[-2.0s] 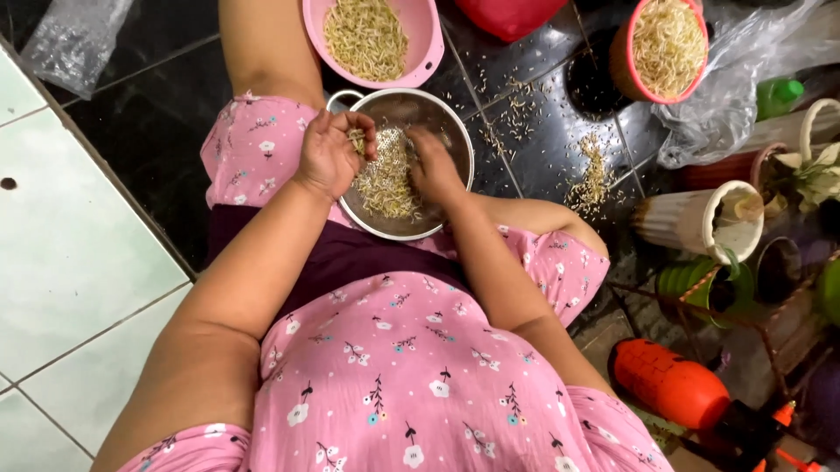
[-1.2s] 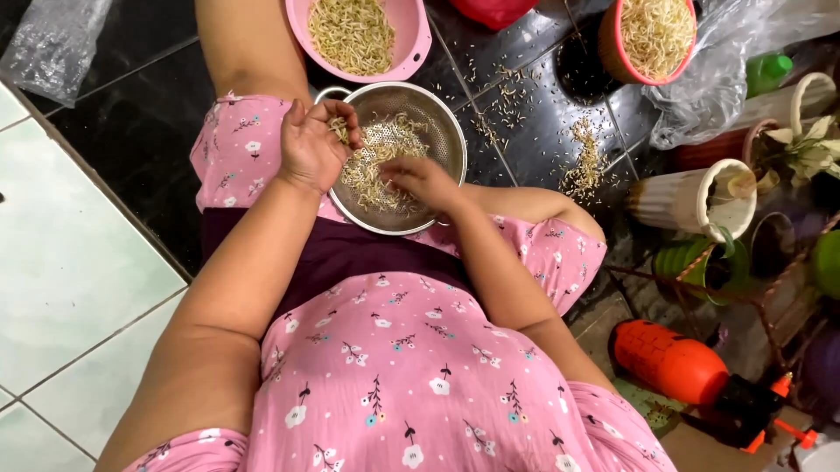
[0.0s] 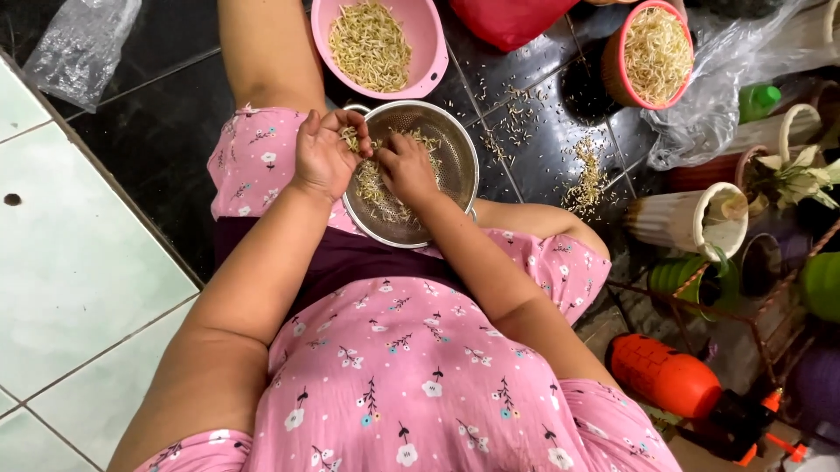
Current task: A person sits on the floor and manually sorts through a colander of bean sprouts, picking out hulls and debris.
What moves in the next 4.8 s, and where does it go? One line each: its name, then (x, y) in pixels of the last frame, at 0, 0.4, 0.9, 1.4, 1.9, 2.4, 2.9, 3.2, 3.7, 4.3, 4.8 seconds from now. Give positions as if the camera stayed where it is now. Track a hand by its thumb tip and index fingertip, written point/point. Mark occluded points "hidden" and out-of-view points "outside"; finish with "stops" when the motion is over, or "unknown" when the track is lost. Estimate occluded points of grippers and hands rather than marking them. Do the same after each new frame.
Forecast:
left hand: (310, 110)/(359, 114) (329, 112)/(367, 120) (403, 162)/(405, 154) (403, 169)/(401, 167) (406, 175)/(400, 176) (402, 180)/(399, 175) (398, 170)/(397, 168) (397, 168)/(398, 165) (398, 164)/(398, 161) stops
right hand: (379, 164)/(382, 160) (399, 167)/(397, 156) (410, 166)/(420, 137) (415, 160)/(410, 149) (407, 178)/(406, 169) (406, 176)/(405, 172) (405, 167)/(410, 167) (407, 162)/(410, 165) (408, 166)/(410, 168) (411, 167)/(413, 168) (412, 167)/(416, 170)

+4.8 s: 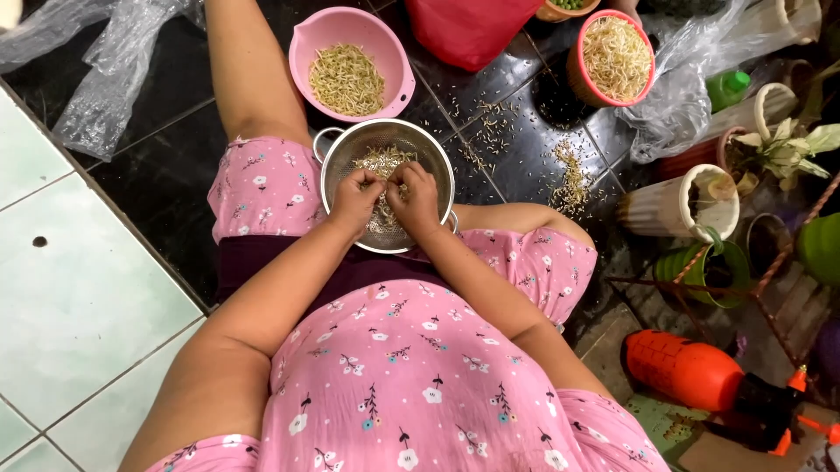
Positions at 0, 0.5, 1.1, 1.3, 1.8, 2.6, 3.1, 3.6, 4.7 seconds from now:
handful of bean sprouts: hidden hidden (364, 191) (359, 190) (360, 190) (363, 179) (342, 166) (338, 165) hidden
left hand: (384, 181)/(381, 181) (378, 180)/(380, 181) (363, 179)/(362, 173) (362, 180)/(360, 172) (368, 177)/(367, 173) (310, 145)/(375, 157) (277, 141)/(350, 137) (272, 143)/(345, 136) (383, 188)/(383, 181)
right hand: (391, 184)/(394, 186) (448, 157)/(443, 156) (396, 198)/(402, 167) (370, 238)/(363, 207) (416, 160)/(415, 150) (387, 183)/(386, 174) (379, 207)/(370, 198) (369, 209)/(373, 198) (389, 186)/(391, 180)

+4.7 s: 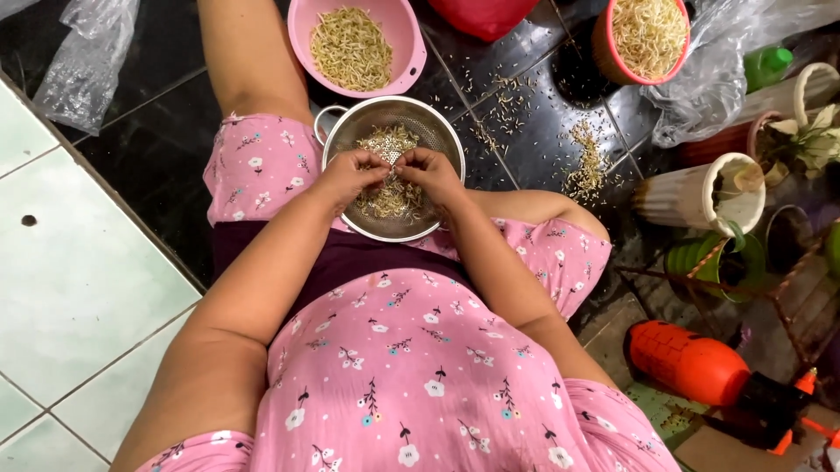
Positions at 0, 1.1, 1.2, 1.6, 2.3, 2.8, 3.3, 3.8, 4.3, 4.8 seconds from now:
handful of bean sprouts: hidden (340, 149) (341, 149) (343, 150) (357, 163) hidden hidden hidden (347, 161) (348, 162)
left hand: (387, 172)/(387, 165) (289, 118)/(348, 122) (292, 119)/(350, 124) (294, 119)/(352, 124) (381, 171)/(382, 157) (381, 166)/(378, 161) (380, 161)/(374, 161) (381, 160)/(377, 160) (353, 140)/(349, 139) (351, 147)/(357, 137)
right hand: (393, 170)/(396, 164) (369, 190)/(356, 176) (372, 180)/(366, 163) (369, 203)/(368, 199) (389, 167)/(389, 169) (392, 164)/(390, 158) (382, 168)/(382, 161) (383, 165)/(388, 167) (484, 125)/(485, 120) (389, 174)/(386, 160)

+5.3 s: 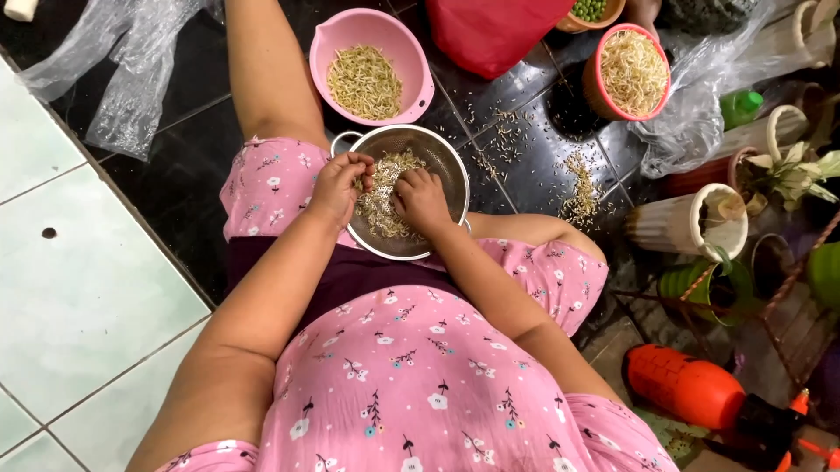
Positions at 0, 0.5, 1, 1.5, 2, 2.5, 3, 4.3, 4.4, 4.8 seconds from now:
left hand: (363, 164)/(370, 158) (364, 163)/(371, 159) (364, 162)/(371, 159) (389, 187)/(388, 180) (390, 186)/(388, 184) (389, 190)/(388, 188) (360, 167)/(363, 165) (319, 146)/(354, 151) stops
right hand: (394, 195)/(398, 190) (392, 189)/(393, 182) (384, 197)/(387, 193) (393, 190)/(395, 189) (392, 191)/(392, 182) (399, 187)/(399, 182) (506, 150)/(506, 152) (386, 213)/(363, 189) (391, 227)/(372, 217) (397, 184)/(397, 172)

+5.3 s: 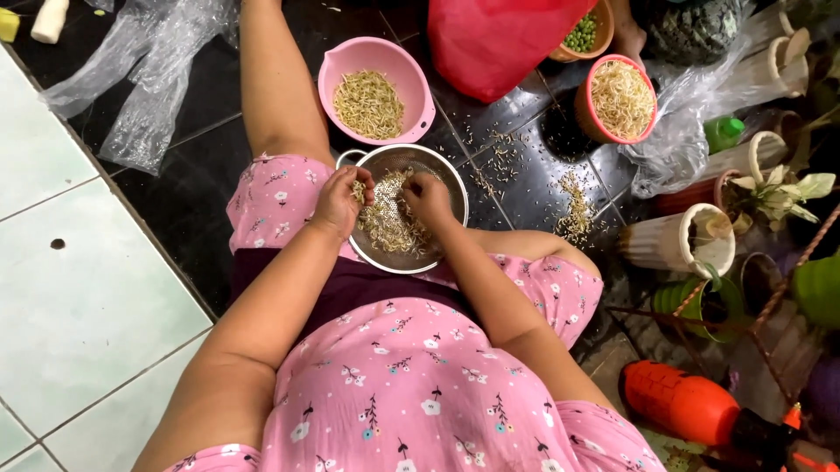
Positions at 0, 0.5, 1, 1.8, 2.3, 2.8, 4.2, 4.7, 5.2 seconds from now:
left hand: (353, 167)/(367, 170) (401, 200)/(400, 190) (393, 194)/(390, 193) (400, 202)/(398, 195) (403, 203)/(402, 198) (397, 195)/(391, 194) (405, 228)/(401, 221) (386, 203)/(387, 199) (366, 189)/(366, 185)
right hand: (404, 194)/(406, 188) (404, 203)/(405, 201) (407, 207)/(408, 207) (402, 204)/(406, 204) (406, 203)/(410, 205) (400, 202)/(403, 201) (407, 221)/(409, 214) (421, 195)/(420, 192) (402, 217)/(404, 212)

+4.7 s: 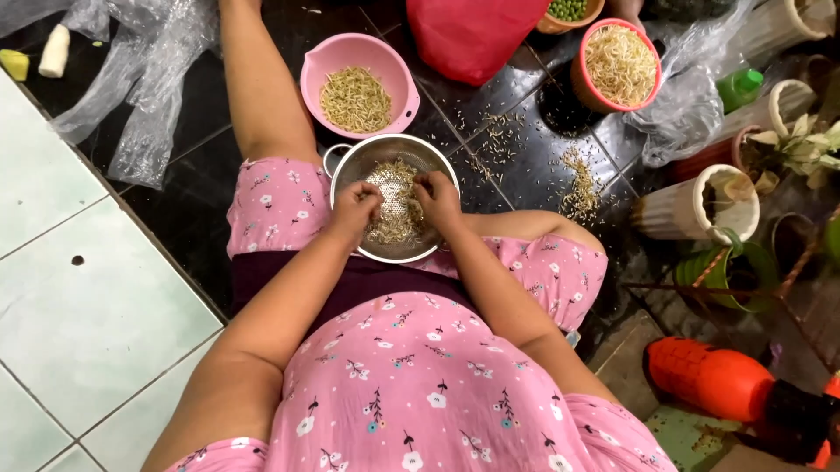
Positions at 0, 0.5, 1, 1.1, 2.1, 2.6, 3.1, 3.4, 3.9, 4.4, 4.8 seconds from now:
left hand: (379, 198)/(379, 194) (356, 185)/(356, 181) (350, 183)/(355, 177) (348, 175)/(355, 175) (389, 206)/(383, 199) (382, 196)/(381, 194) (383, 184)/(380, 187) (385, 181)/(381, 185) (369, 179)/(367, 179) (355, 178)/(358, 172) (349, 175)/(357, 172)
right hand: (414, 187)/(414, 183) (397, 210)/(399, 205) (417, 186)/(414, 175) (416, 183)/(416, 184) (386, 206)/(387, 200) (390, 196)/(387, 193) (390, 188)/(390, 188) (388, 184)/(391, 184) (456, 158)/(455, 156) (418, 191)/(418, 185) (417, 194)/(414, 190)

